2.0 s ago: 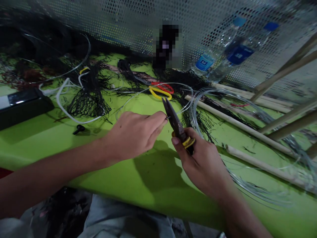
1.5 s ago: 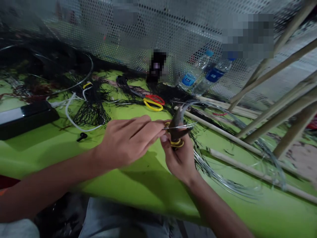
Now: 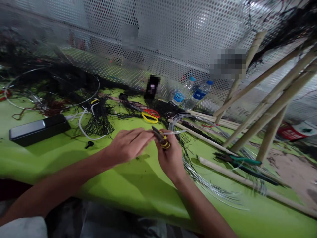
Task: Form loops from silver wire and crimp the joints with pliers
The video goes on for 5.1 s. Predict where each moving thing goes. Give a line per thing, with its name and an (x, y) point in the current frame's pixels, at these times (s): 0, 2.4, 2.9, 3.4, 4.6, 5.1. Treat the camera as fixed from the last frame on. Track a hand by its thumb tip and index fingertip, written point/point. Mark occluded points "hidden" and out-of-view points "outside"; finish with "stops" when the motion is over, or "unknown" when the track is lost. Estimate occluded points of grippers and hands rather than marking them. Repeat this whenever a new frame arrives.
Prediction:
green-handled pliers: (237, 161) (241, 158) (219, 155) (183, 149) (164, 146) (162, 147)
silver wire loop: (156, 131) (138, 125) (138, 122) (147, 128) (148, 104) (142, 105)
left hand: (151, 137)/(153, 134) (146, 134)/(143, 137) (145, 129)/(143, 132) (145, 121)/(148, 120) (151, 126)/(153, 123) (149, 127)/(151, 124)
right hand: (158, 140)/(157, 135) (245, 145)/(250, 151) unknown

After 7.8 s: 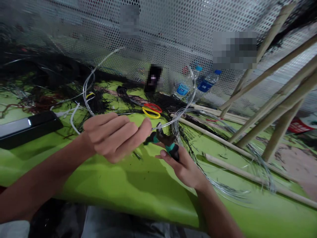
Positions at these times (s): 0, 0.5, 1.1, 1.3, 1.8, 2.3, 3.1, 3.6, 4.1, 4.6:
green-handled pliers: (163, 141) (158, 139) (162, 141) (162, 141) (163, 142) (161, 139) (172, 136) (170, 144) (173, 148) (165, 148)
silver wire loop: (140, 91) (143, 98) (137, 99) (137, 99) (131, 94) (129, 96) (141, 109) (161, 137) (173, 149) (169, 144)
right hand: (158, 152)/(154, 144) (150, 151)/(144, 138) (152, 151)/(149, 143) (152, 150)/(152, 147) (154, 150)/(154, 151) (152, 147)/(153, 151) (163, 145)/(158, 138) (162, 145)/(165, 128) (166, 146)/(171, 132) (166, 145)/(168, 128)

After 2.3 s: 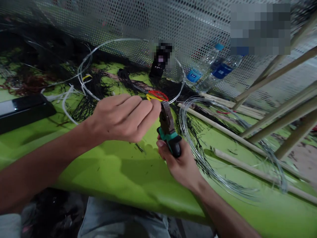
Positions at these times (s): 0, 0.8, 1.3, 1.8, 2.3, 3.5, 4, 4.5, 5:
green-handled pliers: (169, 131) (183, 128) (180, 138) (183, 142) (174, 142) (183, 151) (180, 155) (175, 135) (180, 128)
silver wire loop: (132, 74) (148, 91) (172, 130) (188, 145) (196, 143) (197, 169) (216, 174) (192, 135) (182, 124)
left hand: (160, 103)/(152, 107) (158, 106)/(156, 105) (180, 127)/(174, 131) (193, 157)/(187, 152) (169, 132)/(166, 134) unknown
right hand: (157, 140)/(158, 144) (171, 138)/(165, 130) (169, 138)/(176, 119) (174, 139)/(184, 123) (174, 139)/(181, 118) (174, 137)/(185, 125) (176, 134)/(175, 125) (167, 126)/(170, 109) (170, 121)/(176, 100)

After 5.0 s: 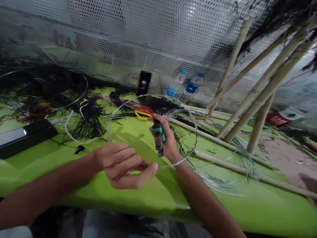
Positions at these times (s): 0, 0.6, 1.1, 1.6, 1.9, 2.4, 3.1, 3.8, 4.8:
green-handled pliers: (158, 135) (142, 151) (141, 160) (146, 147) (158, 140) (152, 142) (147, 137) (138, 129) (145, 123)
silver wire loop: (153, 131) (136, 108) (139, 118) (138, 115) (135, 112) (143, 128) (143, 126) (135, 132) (129, 132)
left hand: (147, 157)/(144, 162) (135, 135)/(138, 137) (137, 144)/(137, 148) (137, 135)/(135, 135) (130, 120)/(133, 120) (132, 115)/(134, 126) (136, 115)/(131, 129) (125, 110)/(121, 121) (121, 111)/(122, 114)
right hand: (152, 130)/(152, 115) (157, 146)/(140, 136) (157, 156)/(143, 141) (154, 153)/(155, 141) (155, 159)/(156, 155) (148, 160)/(146, 152) (144, 152)/(147, 150) (132, 140)/(138, 142) (142, 126)/(146, 132)

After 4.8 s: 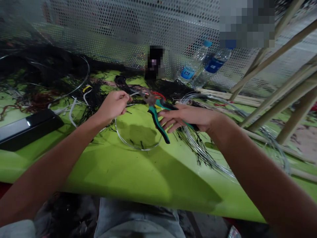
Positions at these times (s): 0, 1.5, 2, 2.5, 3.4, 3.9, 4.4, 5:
green-handled pliers: (159, 111) (241, 100) (177, 131) (170, 130) (164, 131) (166, 129) (162, 127) (160, 128)
silver wire loop: (139, 122) (154, 145) (138, 100) (152, 100) (158, 133) (160, 135) stops
left hand: (130, 98)/(131, 102) (150, 108)/(147, 117) (125, 109)/(135, 109) (143, 99)/(146, 99) (148, 106)/(152, 118) (151, 109)/(155, 118) (153, 108)/(150, 122) (149, 107)/(149, 120)
right hand: (157, 115)/(161, 122) (223, 112)/(208, 110) (177, 151)/(166, 145) (162, 143)/(157, 137) (158, 138)/(156, 129) (156, 138)/(154, 133) (152, 137)/(151, 129) (150, 137)/(150, 131)

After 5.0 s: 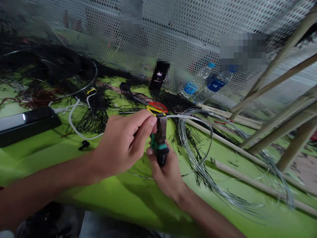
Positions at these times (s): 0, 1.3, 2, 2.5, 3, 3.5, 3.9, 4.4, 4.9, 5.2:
green-handled pliers: (160, 141) (165, 145) (170, 138) (174, 143) (176, 144) (174, 142) (172, 142) (174, 138) (177, 145) (289, 133)
silver wire loop: (162, 147) (149, 116) (154, 114) (166, 112) (159, 93) (156, 92) (154, 95) (147, 95) (154, 124) (144, 120)
left hand: (153, 119)/(152, 133) (150, 130)/(167, 129) (164, 125)/(156, 145) (166, 131)/(157, 149) (162, 135)/(152, 145) (161, 134)/(149, 144) (159, 132)/(145, 144) (156, 122)/(146, 134) (149, 114)/(155, 112) (139, 94)/(144, 102)
right hand: (149, 149)/(149, 142) (154, 156)/(152, 154) (164, 149)/(165, 148) (162, 149)/(159, 135) (164, 147)/(162, 136) (165, 146)/(163, 135) (164, 148)/(161, 140) (165, 141)/(164, 129) (166, 147)/(162, 135) (249, 127)/(242, 116)

